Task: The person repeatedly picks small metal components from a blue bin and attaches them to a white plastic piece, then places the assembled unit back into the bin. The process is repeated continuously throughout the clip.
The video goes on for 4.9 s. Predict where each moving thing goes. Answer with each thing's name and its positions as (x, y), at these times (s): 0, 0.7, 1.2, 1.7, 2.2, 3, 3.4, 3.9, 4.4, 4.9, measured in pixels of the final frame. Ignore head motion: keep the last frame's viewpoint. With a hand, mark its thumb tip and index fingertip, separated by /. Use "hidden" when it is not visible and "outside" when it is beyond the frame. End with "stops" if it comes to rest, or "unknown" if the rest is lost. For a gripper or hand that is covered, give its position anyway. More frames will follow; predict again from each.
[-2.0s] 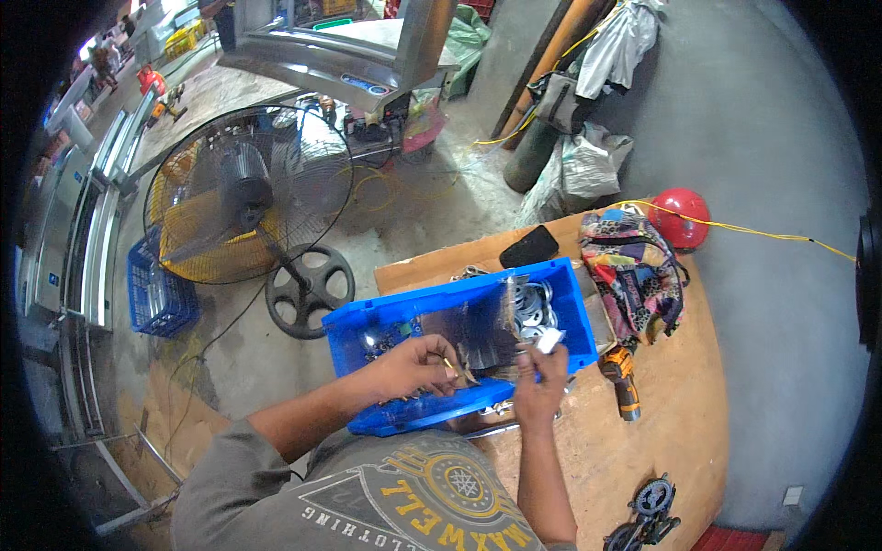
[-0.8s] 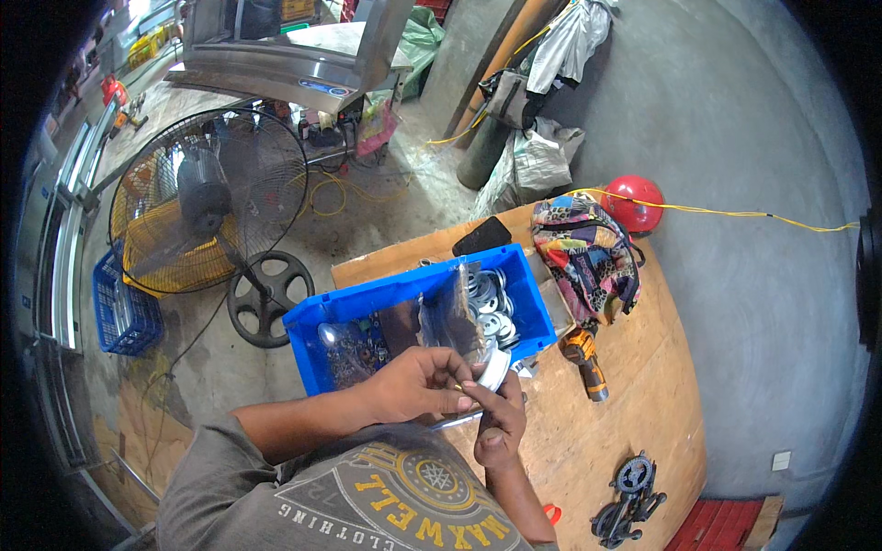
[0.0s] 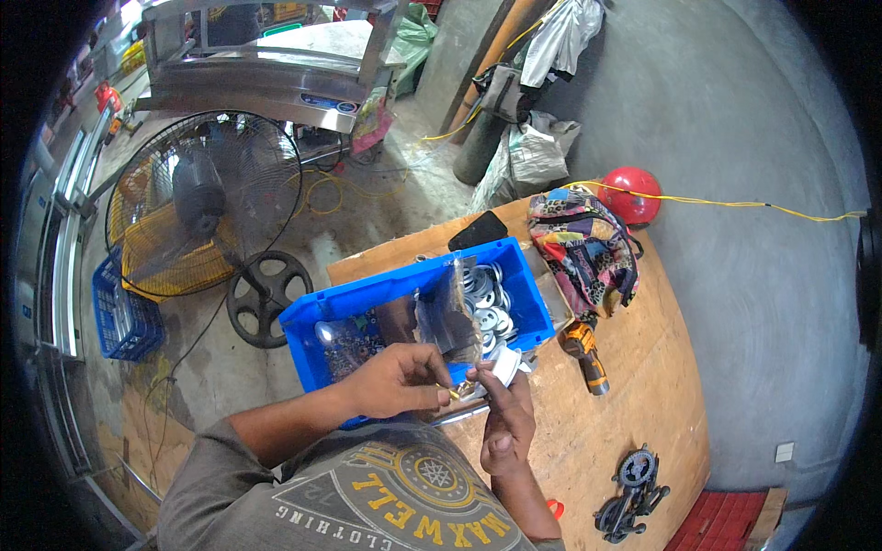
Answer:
white thread seal tape roll: (506, 366) (494, 377) (510, 377) (521, 353) (507, 361) (508, 357) (513, 358) (480, 364) (450, 396) (476, 394)
small brass fitting: (456, 393) (466, 374) (464, 393) (461, 405) (460, 402) (455, 393) (454, 391) (445, 377) (442, 357) (452, 388)
left hand: (449, 397)/(446, 389) (460, 369)/(459, 370) (468, 402)/(469, 389) (461, 416)/(461, 410) (455, 416)/(456, 411) (449, 382)/(456, 384) (453, 404)/(457, 389) (450, 388)/(443, 374) (445, 369)/(432, 358) (447, 393)/(449, 382)
right hand: (504, 442)/(477, 371) (550, 454)/(485, 373) (592, 445)/(517, 372) (474, 407)/(495, 351) (472, 397)/(467, 373) (469, 396)/(456, 377) (472, 395)/(461, 376) (456, 396)/(454, 374) (437, 415)/(463, 368) (473, 413)/(489, 361)

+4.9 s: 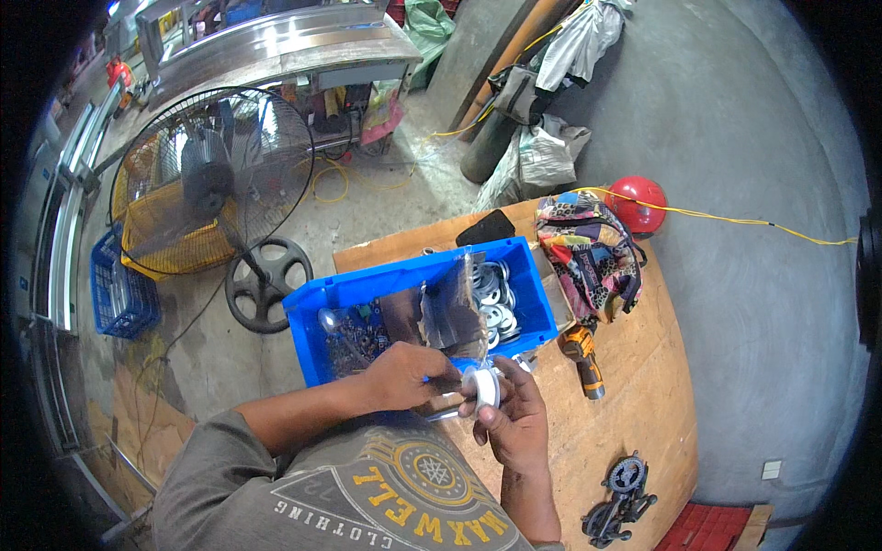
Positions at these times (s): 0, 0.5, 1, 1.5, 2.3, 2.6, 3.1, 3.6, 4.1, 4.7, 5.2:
white thread seal tape roll: (482, 388) (476, 363) (467, 396) (485, 361) (474, 354) (437, 389) (476, 395) (482, 351) (452, 385) (475, 360) hidden
small brass fitting: (456, 382) (467, 390) (460, 362) (465, 399) (462, 387) (439, 327) (454, 366) (463, 398) (448, 347) (450, 394) (448, 368)
left hand: (451, 387)/(453, 376) (457, 398)/(458, 385) (451, 373)/(455, 364) (454, 409)/(457, 400) (454, 393)/(455, 387) (435, 339)/(434, 332) (443, 374)/(448, 363) (450, 409)/(453, 398) (438, 357)/(439, 349) (441, 399)/(441, 386) (441, 384)/(440, 370)
right hand: (479, 407)/(496, 356) (492, 374)/(484, 339) (461, 419)/(496, 354) (494, 379)/(515, 321) (495, 372)/(492, 319) (446, 400)/(469, 352) (498, 415)/(518, 344) (507, 356)/(515, 310) (452, 409)/(480, 349) (482, 377)/(496, 320) (448, 378)/(444, 365)

